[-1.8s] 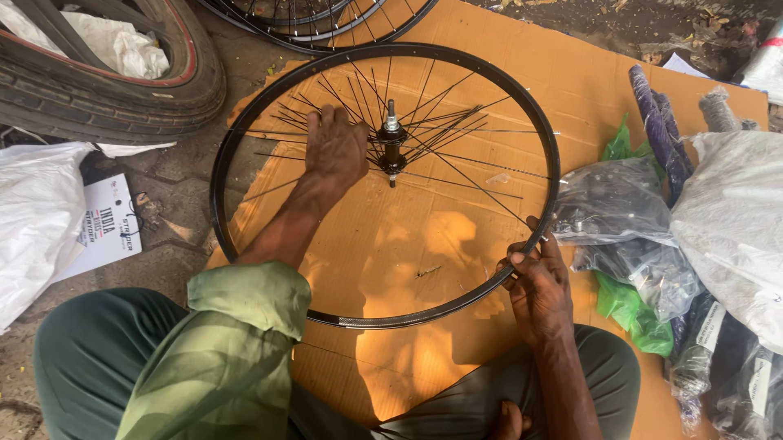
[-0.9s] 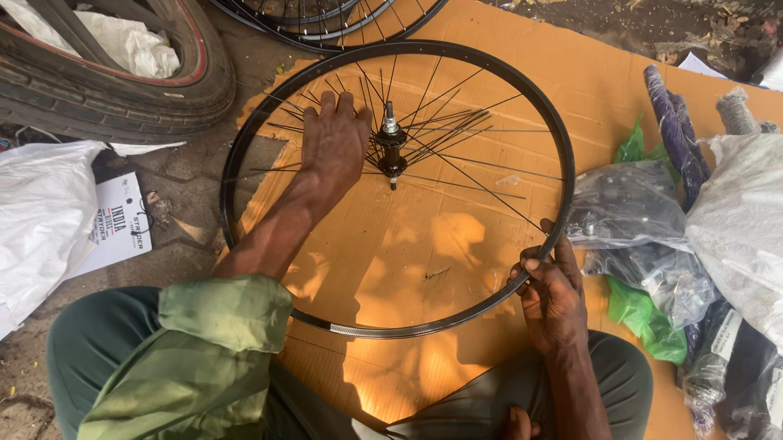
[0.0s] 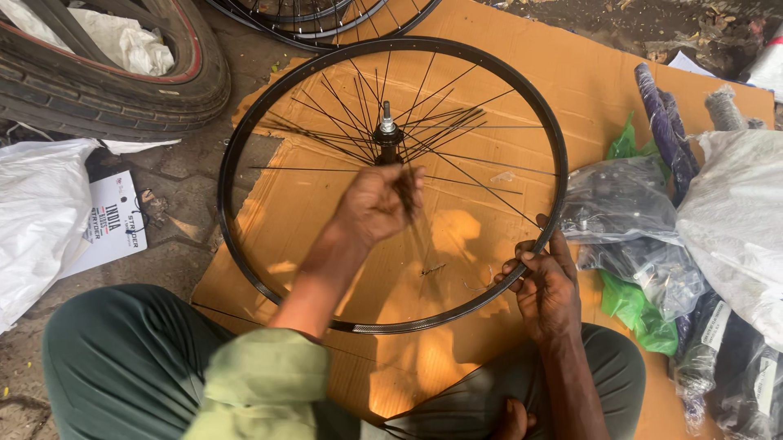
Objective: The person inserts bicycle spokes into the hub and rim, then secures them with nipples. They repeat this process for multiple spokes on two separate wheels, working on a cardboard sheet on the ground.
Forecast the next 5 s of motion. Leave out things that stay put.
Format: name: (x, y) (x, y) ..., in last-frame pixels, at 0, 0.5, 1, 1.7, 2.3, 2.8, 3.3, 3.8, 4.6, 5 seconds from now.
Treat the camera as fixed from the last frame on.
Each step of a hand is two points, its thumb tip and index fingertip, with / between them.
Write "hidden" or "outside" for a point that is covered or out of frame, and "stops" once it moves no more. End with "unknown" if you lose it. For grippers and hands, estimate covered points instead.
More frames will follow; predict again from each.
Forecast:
black bicycle wheel with hub and spokes: (391, 178) (390, 186) (386, 193) (381, 192) (384, 188) (385, 189) (384, 188) (376, 191) stops
thin black spoke: hidden hidden (396, 254) (445, 213) (461, 211) (460, 204) stops
thin black spoke: hidden hidden (384, 273) (409, 238) (429, 229) stops
left hand: (402, 161)/(412, 168) (389, 157)/(399, 170) (375, 176)/(389, 184) (467, 196)/(441, 190) (522, 228)/(512, 231) (525, 220)/(508, 225) (526, 218)/(509, 223) (520, 217)/(509, 227) stops
right hand: (530, 257)/(540, 217) (546, 225)/(549, 204) (555, 210)/(554, 190) (553, 205)/(552, 183) (576, 207)/(560, 192) (655, 414)/(655, 402) outside outside (552, 246)/(557, 239) (549, 246)/(558, 244)

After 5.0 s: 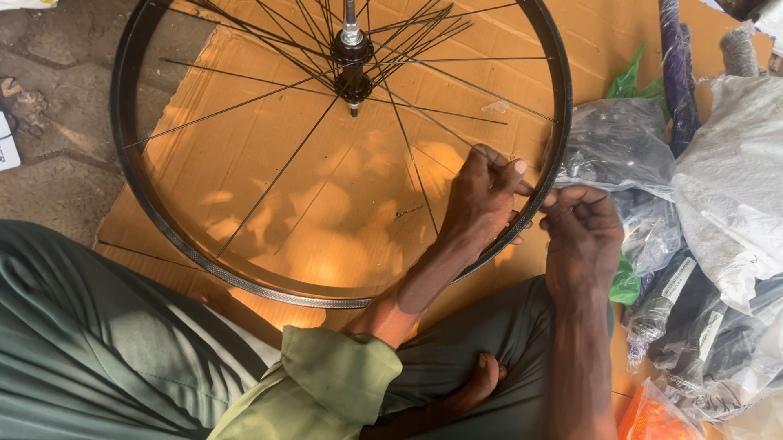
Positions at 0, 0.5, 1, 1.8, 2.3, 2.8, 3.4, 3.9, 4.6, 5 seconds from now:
thin black spoke: (453, 134) (456, 134) (467, 140) (498, 158) (493, 159) (498, 161) (491, 155) (545, 137) stops
thin black spoke: (414, 163) (414, 163) (414, 163) (414, 163) (414, 163) (414, 163) (414, 163) (429, 172) (460, 131) (462, 130)
left hand: (523, 161)/(507, 171) (525, 162)/(508, 175) (525, 161)/(508, 176) (530, 191)/(538, 160) (530, 176)/(530, 149) (532, 184)/(537, 145) (530, 188)/(534, 142) (478, 214)/(453, 197) (520, 170)/(509, 172) (523, 168)/(510, 173)
right hand: (552, 198)/(563, 196) (548, 200)/(562, 197) (548, 199)/(558, 194) (542, 208)/(550, 197) (535, 205)/(537, 200) (541, 221)/(553, 193) (545, 220)/(554, 193) (558, 207)/(561, 186) (572, 207)/(563, 193) (551, 208)/(556, 199)

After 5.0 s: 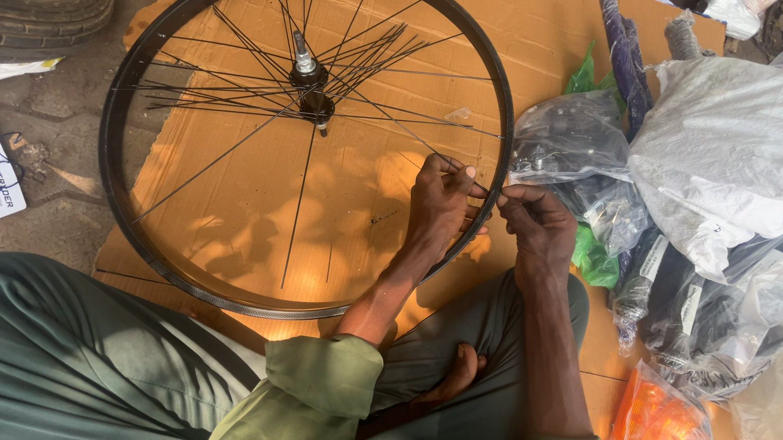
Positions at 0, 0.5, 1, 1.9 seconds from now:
left hand: (470, 166)/(462, 172) (470, 167)/(461, 173) (471, 162)/(449, 152) (491, 174)/(492, 137)

